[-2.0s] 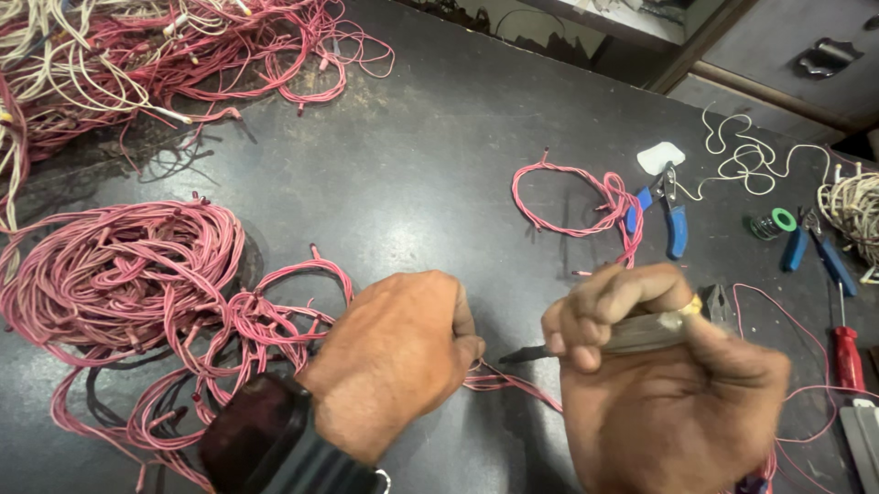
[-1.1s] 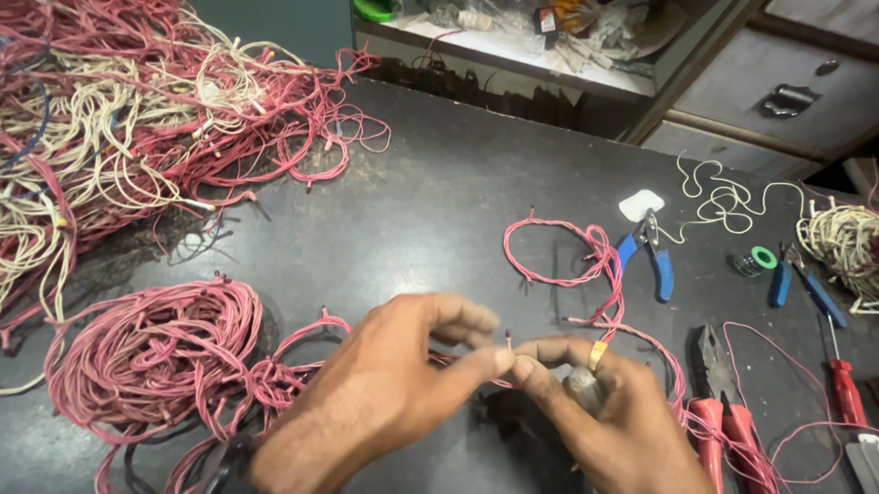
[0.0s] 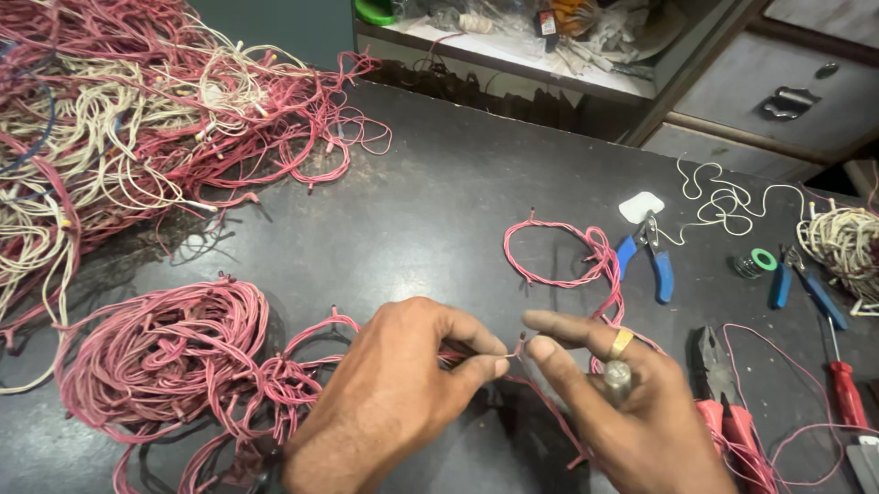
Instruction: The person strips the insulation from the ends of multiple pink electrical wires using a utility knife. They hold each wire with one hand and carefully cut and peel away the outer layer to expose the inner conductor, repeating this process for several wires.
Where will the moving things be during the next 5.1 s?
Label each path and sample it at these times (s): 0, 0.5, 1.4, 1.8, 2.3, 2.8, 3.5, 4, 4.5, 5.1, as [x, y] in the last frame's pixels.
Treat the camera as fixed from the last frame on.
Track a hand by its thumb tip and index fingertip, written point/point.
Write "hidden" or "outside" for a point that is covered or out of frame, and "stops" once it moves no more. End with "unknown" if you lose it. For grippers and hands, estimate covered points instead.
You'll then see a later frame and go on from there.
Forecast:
clear-handled stripping tool with black tip: [617, 377] [619, 374] [617, 382] [634, 383] [634, 381] [630, 384] [719, 380] [744, 382] [740, 381] [737, 380]
long coiled twisted pink wire: [514, 365] [520, 370] [529, 353] [526, 350] [530, 347] [527, 349] [564, 391] [572, 398] stops
left hand: [504, 365]/[498, 348] [505, 370]/[500, 363] [524, 332]/[527, 346] [508, 334]/[512, 336] [515, 326]/[528, 337] [516, 336]/[526, 354] [547, 372]/[553, 378] [562, 372]/[560, 387] stops
right hand: [546, 359]/[537, 329] [552, 362]/[547, 346] [539, 381]/[537, 356] [558, 376]/[548, 352] [556, 363]/[546, 349] [550, 366]/[547, 348] outside/[856, 396] outside/[841, 404] outside/[837, 408] outside/[839, 418]

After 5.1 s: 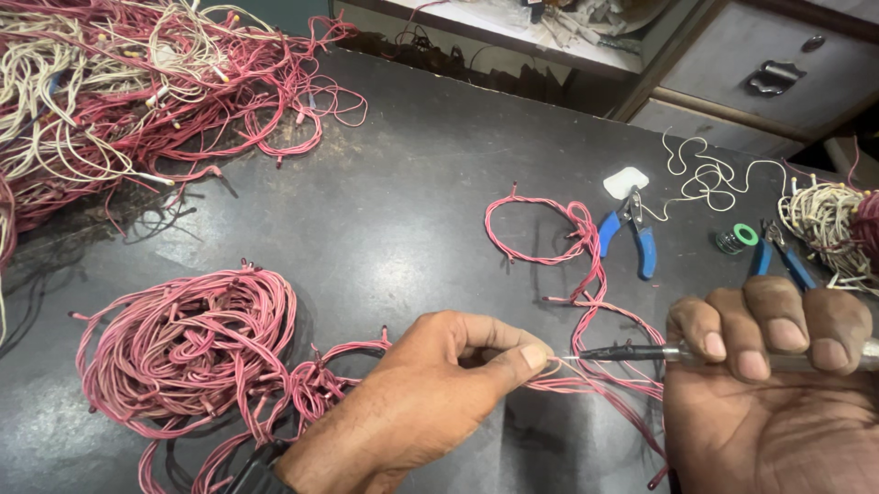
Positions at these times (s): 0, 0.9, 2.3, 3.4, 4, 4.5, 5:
clear-handled stripping tool with black tip: [717, 355] [712, 354] [663, 344] [645, 340] [656, 339] [767, 390] [784, 385]
long coiled twisted pink wire: [552, 377] [551, 378] [536, 376] [540, 384] [545, 383] [511, 320] [492, 282]
left hand: [542, 351]/[540, 369] [545, 350]/[541, 369] [522, 357]/[513, 371] [524, 364]/[503, 374] [528, 364]/[508, 374] [474, 304]/[470, 315] [451, 261]/[453, 286]
right hand: [870, 347]/[817, 391] [871, 349]/[812, 391] [797, 331]/[737, 328] [756, 306]/[717, 312] [784, 305]/[744, 316] outside [694, 404]/[692, 333]

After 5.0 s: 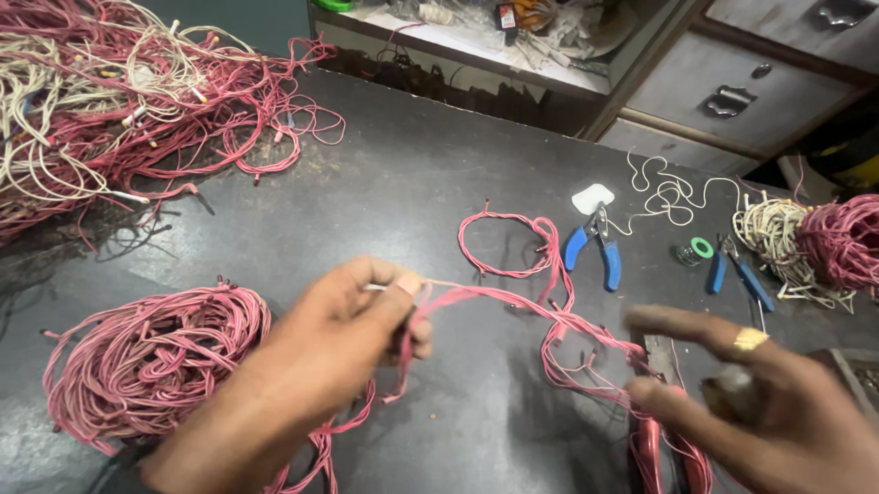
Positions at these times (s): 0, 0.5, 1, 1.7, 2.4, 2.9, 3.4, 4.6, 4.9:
clear-handled stripping tool with black tip: [732, 387] [621, 380] [592, 387] [573, 403] [608, 384] [553, 401] [534, 398] [583, 361] [570, 362]
long coiled twisted pink wire: [460, 294] [394, 302] [396, 372] [427, 406] [461, 378] [476, 418] [472, 411] stops
left hand: [420, 274]/[424, 298] [273, 232]/[275, 261] [328, 305]/[323, 305] [399, 358]/[397, 354] [411, 309]/[399, 282] [474, 403]/[466, 408] [452, 392]/[455, 397] [464, 389]/[451, 388] [462, 388]/[451, 387]
right hand: [653, 407]/[651, 340] [571, 389]/[566, 379] [545, 390]/[548, 390] [523, 420]/[519, 408] [567, 400]/[556, 396] [500, 429]/[501, 422] [495, 427]/[509, 406] [690, 339]/[639, 375] [666, 339]/[612, 374]

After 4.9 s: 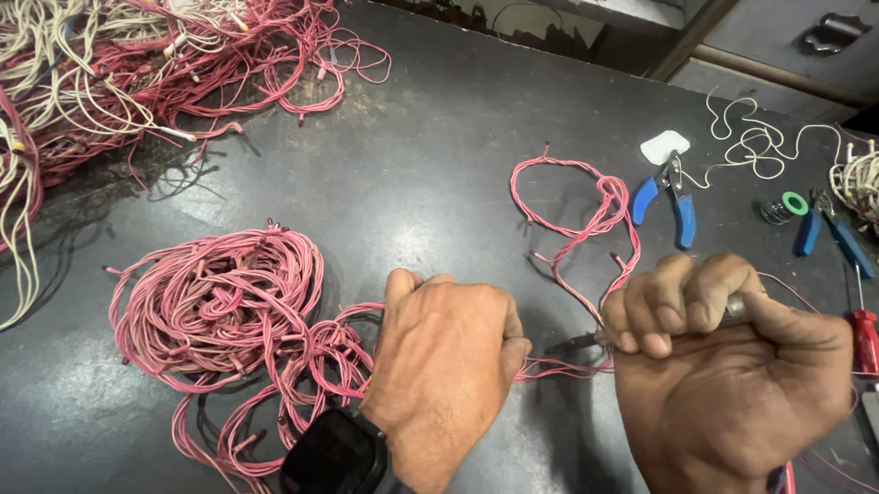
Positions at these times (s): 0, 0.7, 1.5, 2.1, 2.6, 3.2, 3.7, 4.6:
left hand: [526, 349]/[513, 347] [525, 348]/[512, 347] [525, 348]/[512, 347] [525, 349]/[514, 342] [526, 348]/[512, 338] [530, 347]/[511, 348] [526, 348]/[513, 342] [505, 348]/[507, 341]
right hand: [786, 302]/[711, 340] [787, 303]/[711, 341] [775, 306]/[705, 341] [777, 300]/[691, 324] [778, 307]/[682, 321] [771, 301]/[679, 318] [764, 297]/[676, 318] [777, 309]/[697, 338]

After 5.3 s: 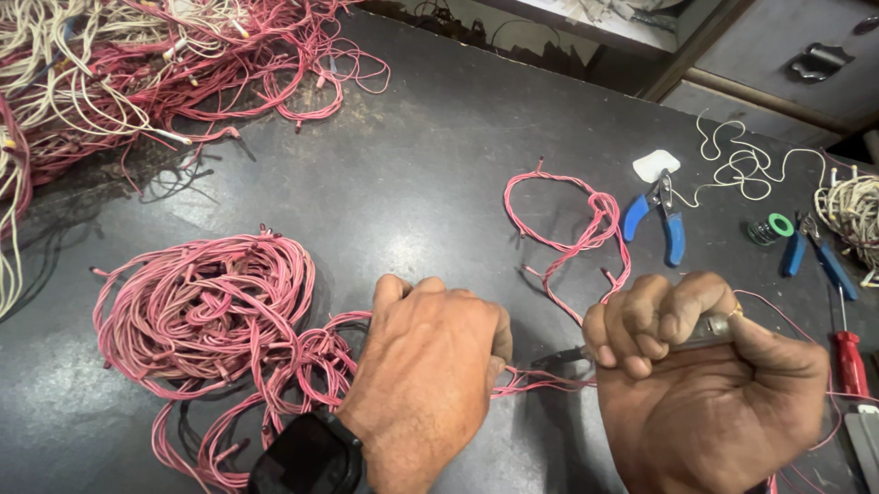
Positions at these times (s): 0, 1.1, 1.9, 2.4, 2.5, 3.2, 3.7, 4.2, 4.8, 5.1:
left hand: [490, 366]/[494, 356] [492, 365]/[496, 354] [480, 362]/[494, 357] [478, 363]/[494, 361] [476, 361]/[495, 360] [477, 361]/[493, 359] [479, 363]/[495, 362] [495, 362]/[497, 355] [471, 367]/[496, 359] [475, 367]/[495, 357]
right hand: [764, 324]/[683, 352] [738, 313]/[651, 342] [774, 326]/[695, 352] [765, 335]/[676, 355] [764, 337]/[674, 360] [758, 333]/[664, 360] [758, 327]/[674, 353] [762, 318]/[685, 348] [773, 328]/[691, 355] [776, 335]/[689, 357]

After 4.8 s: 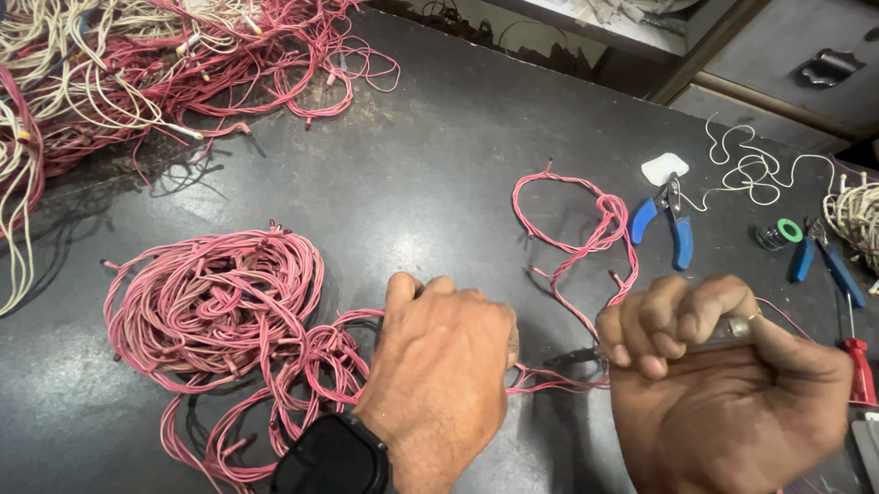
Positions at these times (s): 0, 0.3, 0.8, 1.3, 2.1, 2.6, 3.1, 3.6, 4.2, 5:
clear-handled stripping tool with black tip: [657, 343] [656, 344] [654, 343] [651, 345] [644, 346] [644, 342] [643, 344] [754, 344] [793, 353] [786, 353]
long coiled twisted pink wire: [526, 379] [526, 379] [526, 378] [525, 379] [526, 379] [525, 379] [525, 381] [569, 367] [610, 353] [614, 354]
left hand: [478, 367]/[504, 359] [483, 366]/[503, 357] [483, 371]/[501, 358] [482, 371]/[500, 362] [485, 369]/[500, 359] [486, 367]/[501, 360] [503, 363]/[506, 361] [554, 352]/[550, 334] [591, 344]/[576, 337] [596, 338]/[573, 339]
right hand: [785, 333]/[702, 358] [788, 340]/[700, 361] [783, 337]/[696, 362] [780, 339]/[693, 363] [772, 346]/[683, 362] [770, 334]/[671, 349] [776, 339]/[679, 353] outside/[859, 372] outside outside

